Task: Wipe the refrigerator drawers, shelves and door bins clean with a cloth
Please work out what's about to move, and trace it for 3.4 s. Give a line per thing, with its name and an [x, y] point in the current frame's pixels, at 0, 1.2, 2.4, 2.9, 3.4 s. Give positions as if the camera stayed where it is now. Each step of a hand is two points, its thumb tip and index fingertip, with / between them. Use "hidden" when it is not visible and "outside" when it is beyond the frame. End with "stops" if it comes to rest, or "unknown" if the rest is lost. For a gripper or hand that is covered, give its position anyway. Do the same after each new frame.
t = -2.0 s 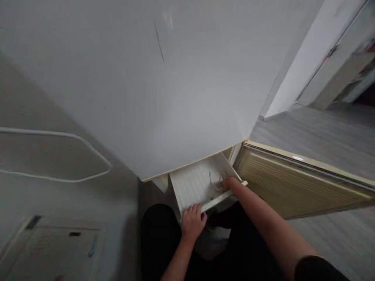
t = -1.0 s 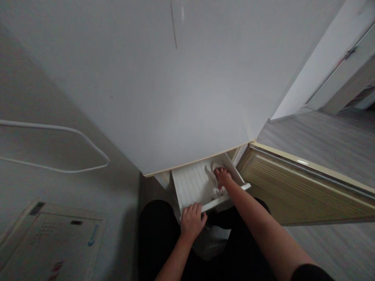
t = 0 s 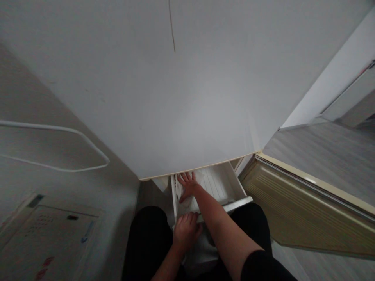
white cleaning cloth: [184, 191] [199, 184] hidden hidden [204, 201]
left hand: [197, 222]/[197, 216] [197, 222]/[198, 217] [189, 225]/[190, 216] [189, 225]/[187, 214] [186, 228]/[182, 214]
right hand: [180, 202]/[177, 176] [195, 210]/[199, 179] unknown

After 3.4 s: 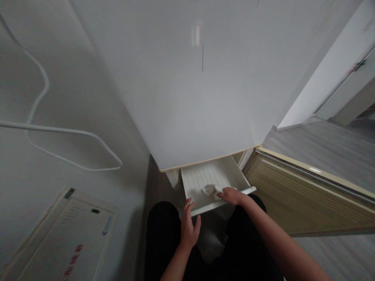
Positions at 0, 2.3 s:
white cleaning cloth: [212, 192] [248, 189]
left hand: [198, 215]/[195, 203] [209, 204]/[213, 202]
right hand: [217, 195]/[223, 200] [240, 194]/[242, 187]

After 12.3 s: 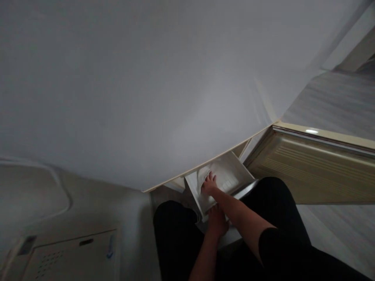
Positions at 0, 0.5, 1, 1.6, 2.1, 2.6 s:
white cleaning cloth: [204, 179] [221, 170] [222, 172] [204, 182] [226, 174] [219, 180]
left hand: [229, 220]/[224, 205] [228, 213]/[221, 203] [227, 209]/[224, 201] [225, 208]/[222, 204] [224, 210]/[223, 202] [211, 227]/[204, 204]
right hand: [202, 187]/[203, 181] [218, 174]/[220, 162] [219, 188]/[219, 169] [211, 198]/[201, 183] [226, 185]/[222, 173] [222, 189]/[215, 174]

